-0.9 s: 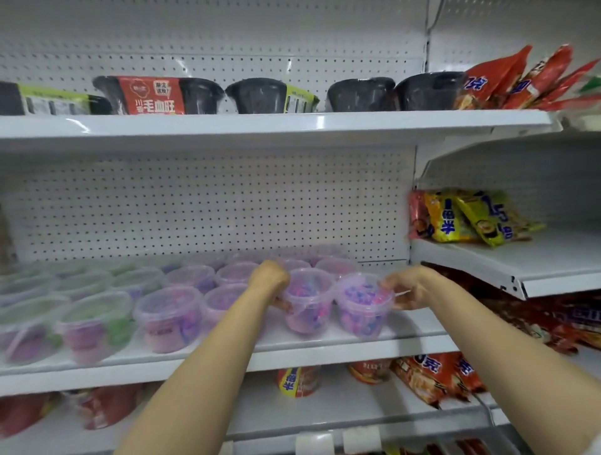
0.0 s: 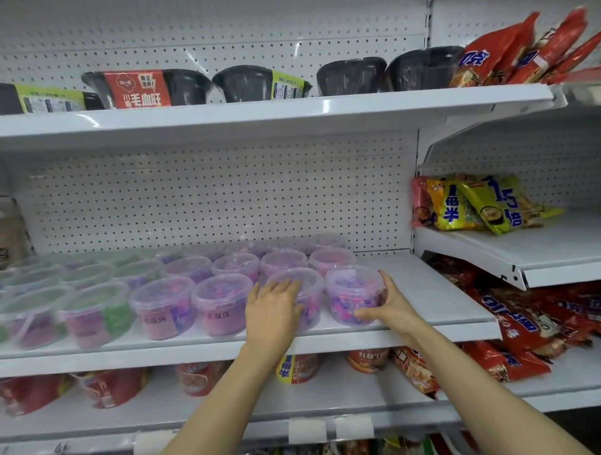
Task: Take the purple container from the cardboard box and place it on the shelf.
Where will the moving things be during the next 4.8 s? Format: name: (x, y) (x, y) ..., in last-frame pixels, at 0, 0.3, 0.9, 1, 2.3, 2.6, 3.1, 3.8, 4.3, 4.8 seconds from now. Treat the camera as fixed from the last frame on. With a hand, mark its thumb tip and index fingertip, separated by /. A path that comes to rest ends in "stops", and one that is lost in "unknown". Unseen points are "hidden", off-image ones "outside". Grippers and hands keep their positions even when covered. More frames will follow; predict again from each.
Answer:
clear tub of purple laundry pods: (298, 296) (294, 293) (294, 295) (295, 295) (282, 296) stops
left hand: (304, 304)/(299, 279) (295, 318)/(288, 297) (287, 300)/(295, 280) (289, 300)/(296, 282) (371, 336)/(336, 303) (365, 327)/(329, 296) (353, 320)/(325, 287) (336, 335)/(336, 294) (322, 308)/(326, 301) (286, 316)/(286, 288)
right hand: (351, 319)/(374, 273) (348, 316)/(371, 277) (342, 313)/(381, 268) (342, 313)/(384, 268) (391, 283)/(372, 286) (387, 266)/(364, 272) (393, 276)/(383, 273) (359, 307)/(371, 275) (362, 299)/(361, 279) (354, 301)/(358, 286)

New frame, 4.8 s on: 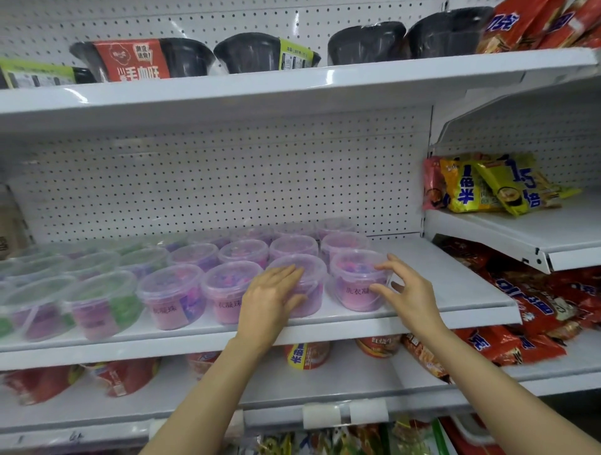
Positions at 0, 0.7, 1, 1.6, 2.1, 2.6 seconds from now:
left hand: (300, 303)/(298, 275) (298, 286)/(299, 280) (300, 290)/(296, 272) (235, 301)/(234, 284) (219, 303)/(219, 281) (163, 316)/(161, 292)
right hand: (370, 288)/(374, 272) (370, 287)/(373, 270) (368, 289)/(371, 265) (317, 296)/(311, 273) (315, 302)/(309, 278) (302, 313)/(299, 286)

